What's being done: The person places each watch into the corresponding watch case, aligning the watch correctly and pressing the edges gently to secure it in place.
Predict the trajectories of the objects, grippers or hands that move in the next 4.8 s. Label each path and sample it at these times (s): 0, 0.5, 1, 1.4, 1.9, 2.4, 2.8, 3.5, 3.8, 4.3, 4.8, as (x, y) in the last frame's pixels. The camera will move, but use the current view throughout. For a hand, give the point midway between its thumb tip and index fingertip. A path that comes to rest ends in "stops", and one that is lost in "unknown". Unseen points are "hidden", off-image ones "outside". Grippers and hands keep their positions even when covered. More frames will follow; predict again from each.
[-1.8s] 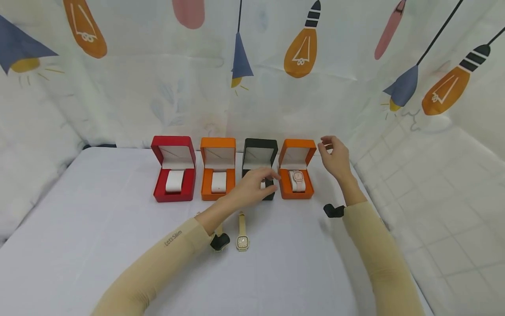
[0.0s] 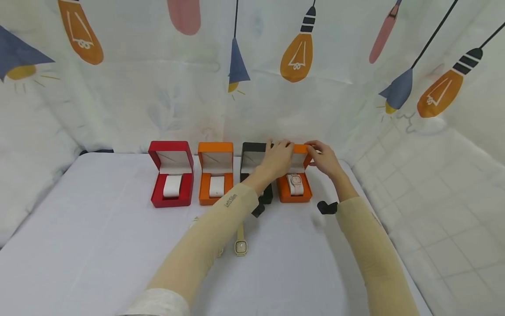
orange watch box: (295, 174) (295, 175) (295, 177) (296, 178) (296, 180) (297, 181) (298, 182) (298, 184) stops
left hand: (288, 149) (287, 151) (287, 156) (287, 157) (288, 164) (289, 168) (289, 170) (288, 177) (286, 186) (281, 197) (264, 203)
right hand: (299, 145) (301, 148) (302, 152) (302, 155) (303, 163) (304, 168) (304, 170) (303, 179) (303, 188) (302, 191) (300, 182)

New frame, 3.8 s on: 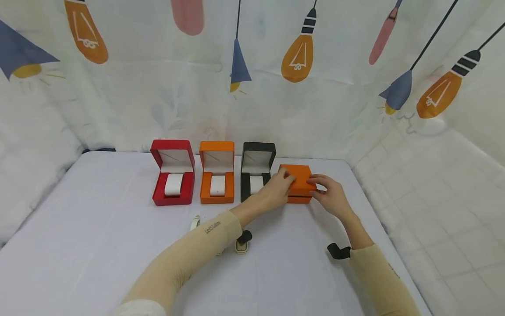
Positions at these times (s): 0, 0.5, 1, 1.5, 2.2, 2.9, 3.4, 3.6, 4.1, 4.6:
left hand: (286, 185) (282, 196) (265, 202) (240, 210) (227, 224) (228, 227) (229, 233) (230, 234) (233, 237) (233, 236)
right hand: (303, 188) (302, 191) (300, 181) (279, 179) (254, 181) (250, 187) (248, 187) (248, 187) (249, 183) (249, 180)

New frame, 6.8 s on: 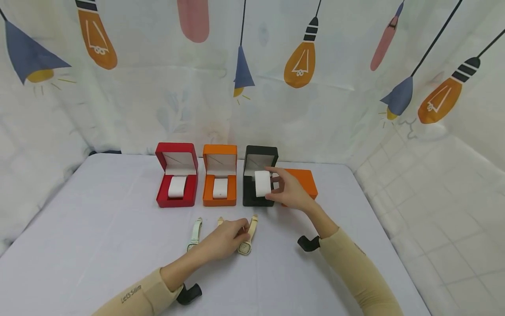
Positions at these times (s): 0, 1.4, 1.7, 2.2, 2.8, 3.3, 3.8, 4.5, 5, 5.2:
white watch cushion: (263, 183) (262, 197) (259, 201) (258, 204) (254, 202) (252, 200) (252, 199) (252, 198) (254, 195) (254, 194)
cream strap watch: (245, 246) (242, 214) (241, 211) (243, 211) (244, 211) (244, 210) (243, 206) (242, 203) stops
left hand: (241, 239) (235, 207) stops
right hand: (258, 183) (257, 197) (254, 202) (251, 205) (248, 203) (245, 201) (247, 199) (247, 197) stops

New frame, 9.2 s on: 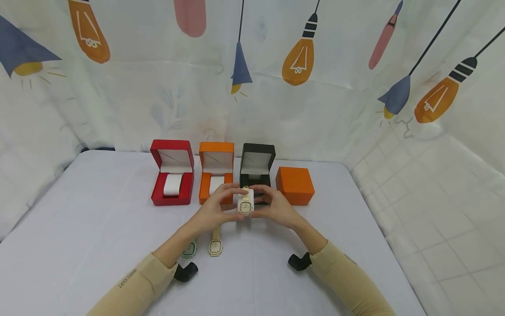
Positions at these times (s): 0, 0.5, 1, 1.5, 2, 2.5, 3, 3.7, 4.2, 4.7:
white watch cushion: (246, 202) (247, 201) (246, 200) (246, 200) (245, 200) (245, 200) (250, 194) (256, 185) stops
cream strap watch: (245, 206) (246, 204) (245, 202) (245, 200) (244, 199) (245, 198) (250, 193) (255, 182) stops
left hand: (237, 207) (239, 207) (238, 204) (239, 203) (238, 200) (238, 199) (234, 195) (234, 202) stops
right hand: (241, 204) (242, 203) (241, 203) (240, 203) (239, 203) (239, 202) (244, 196) (250, 184) stops

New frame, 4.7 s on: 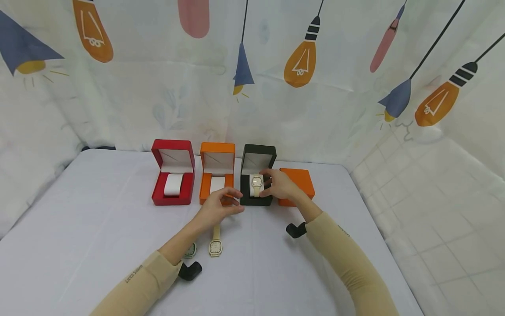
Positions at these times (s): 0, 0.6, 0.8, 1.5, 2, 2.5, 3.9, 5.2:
left hand: (234, 204) (235, 205) (239, 204) (243, 204) (241, 189) (241, 162) (244, 149) (247, 155)
right hand: (251, 185) (250, 187) (251, 186) (253, 186) (260, 169) (271, 146) (262, 149) (262, 158)

